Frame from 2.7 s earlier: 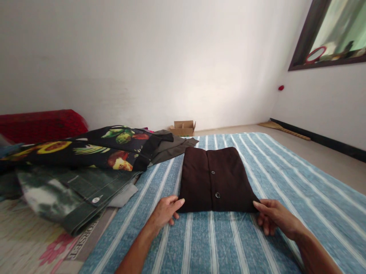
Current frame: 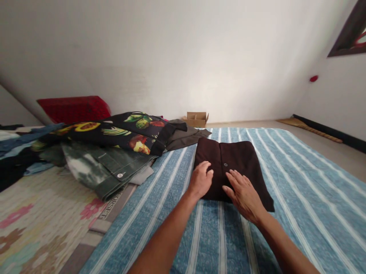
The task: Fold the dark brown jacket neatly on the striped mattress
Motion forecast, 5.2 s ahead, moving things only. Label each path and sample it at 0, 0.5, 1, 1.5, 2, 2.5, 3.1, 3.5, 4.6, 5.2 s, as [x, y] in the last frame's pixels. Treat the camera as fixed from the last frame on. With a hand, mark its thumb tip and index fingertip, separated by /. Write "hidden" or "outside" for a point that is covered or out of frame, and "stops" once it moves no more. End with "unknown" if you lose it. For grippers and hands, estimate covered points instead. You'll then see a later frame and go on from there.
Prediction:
dark brown jacket: [229, 169] [229, 169] [229, 169] [229, 169] [229, 169] [223, 166] [224, 166] [224, 160] [230, 189] [229, 188]
left hand: [211, 171]/[212, 165] [199, 183]/[196, 185] [200, 177]/[193, 181] [200, 159]/[194, 162] [204, 147]/[200, 145] [208, 142]/[205, 143] [207, 141]/[206, 141] [204, 134]/[204, 132] [186, 226]/[197, 222] [211, 227]/[212, 224]
right hand: [224, 187]/[225, 174] [214, 183]/[215, 173] [212, 182]/[213, 171] [219, 168]/[218, 165] [218, 151]/[217, 150] [241, 145]/[243, 148] [241, 147]/[241, 146] [245, 139]/[245, 137] [275, 215]/[266, 195] [276, 232]/[272, 212]

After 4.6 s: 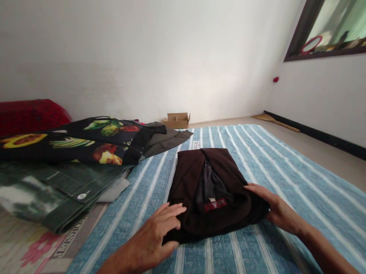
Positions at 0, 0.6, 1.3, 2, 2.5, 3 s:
left hand: [169, 242]/[180, 234] [195, 237]/[196, 233] [185, 164]/[180, 164] [183, 192]/[183, 194] [180, 198]/[181, 202] [181, 204]/[185, 203]
right hand: [255, 208]/[245, 190] [257, 224]/[251, 206] [256, 191]/[257, 188] [253, 214]/[248, 202] [245, 204]/[239, 204] [234, 209]/[231, 212]

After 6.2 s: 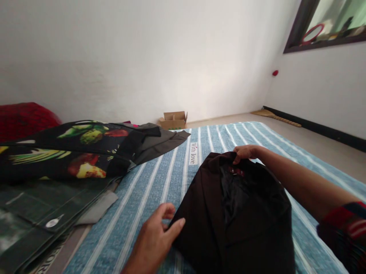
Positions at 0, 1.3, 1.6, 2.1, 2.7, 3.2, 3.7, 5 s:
dark brown jacket: [237, 215] [217, 211] [216, 209] [214, 205] [214, 210] [217, 202] [218, 198] [216, 196]
left hand: [187, 212]/[179, 206] [173, 210]/[167, 207] [191, 170]/[190, 168] [193, 158]/[191, 162] [196, 159]/[193, 160] [225, 159]/[221, 166] [242, 164]/[235, 163] [240, 162]/[237, 162]
right hand: [236, 166]/[233, 165] [224, 158]/[227, 156] [227, 166]/[230, 164] [233, 157]/[238, 163] [226, 158]/[231, 162] [245, 164]/[240, 162] [250, 171]/[243, 168] [244, 169]/[241, 167]

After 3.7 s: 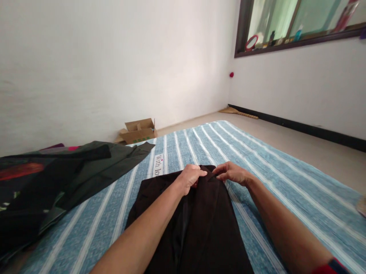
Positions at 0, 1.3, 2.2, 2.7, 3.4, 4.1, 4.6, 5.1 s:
dark brown jacket: [188, 227] [186, 224] [189, 236] [189, 241] [192, 238] stops
left hand: [209, 175]/[202, 176] [207, 175]/[204, 174] [209, 178]/[206, 179] [207, 174]/[203, 175] [143, 203]/[150, 196] [148, 198]/[149, 198] [146, 209]/[154, 197] [140, 214]/[152, 199]
right hand: [219, 180]/[213, 178] [214, 179]/[211, 177] [210, 191]/[207, 189] [207, 210]/[206, 215] [163, 192]/[150, 197] [166, 187]/[155, 195] stops

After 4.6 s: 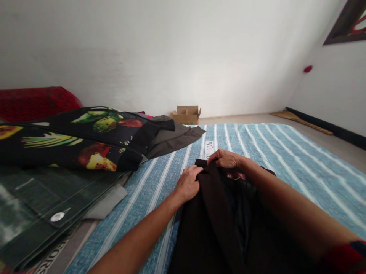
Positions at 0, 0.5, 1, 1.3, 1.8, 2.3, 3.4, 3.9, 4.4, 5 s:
dark brown jacket: [241, 222] [241, 223] [238, 227] [239, 234] [246, 245] [242, 237] [242, 240] [242, 240] [242, 240] [241, 237]
left hand: [201, 178]/[207, 171] [194, 180]/[203, 172] [201, 174]/[200, 174] [200, 171]/[199, 173] [226, 198]/[232, 200] [235, 214]/[239, 215] [244, 257]/[233, 221] unknown
right hand: [220, 166]/[208, 169] [218, 165]/[207, 169] [216, 165]/[207, 163] [231, 175]/[226, 169] [262, 228]/[247, 229] [260, 216]/[248, 216] [256, 273]/[250, 237] [254, 273]/[249, 232] [254, 273]/[249, 233] [254, 227]/[245, 221]

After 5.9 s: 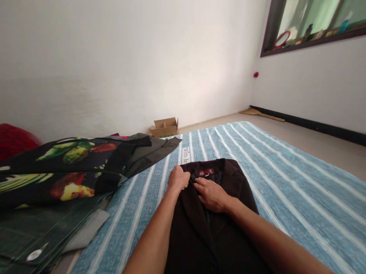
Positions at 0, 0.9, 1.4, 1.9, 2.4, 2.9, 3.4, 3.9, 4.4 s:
dark brown jacket: [214, 215] [215, 217] [216, 220] [215, 220] [215, 220] [216, 221] stops
left hand: [187, 176]/[186, 176] [190, 174]/[190, 175] [189, 180]/[190, 175] [193, 185]/[197, 178] [199, 192]/[206, 190] [208, 195]/[216, 193] [217, 200]/[220, 194] stops
right hand: [198, 198]/[193, 189] [190, 212]/[180, 209] [204, 229]/[199, 239] [217, 215]/[220, 225] [232, 189]/[244, 207] [230, 193]/[219, 189] [238, 195]/[231, 194] [236, 192]/[230, 195] [231, 196]/[229, 201]

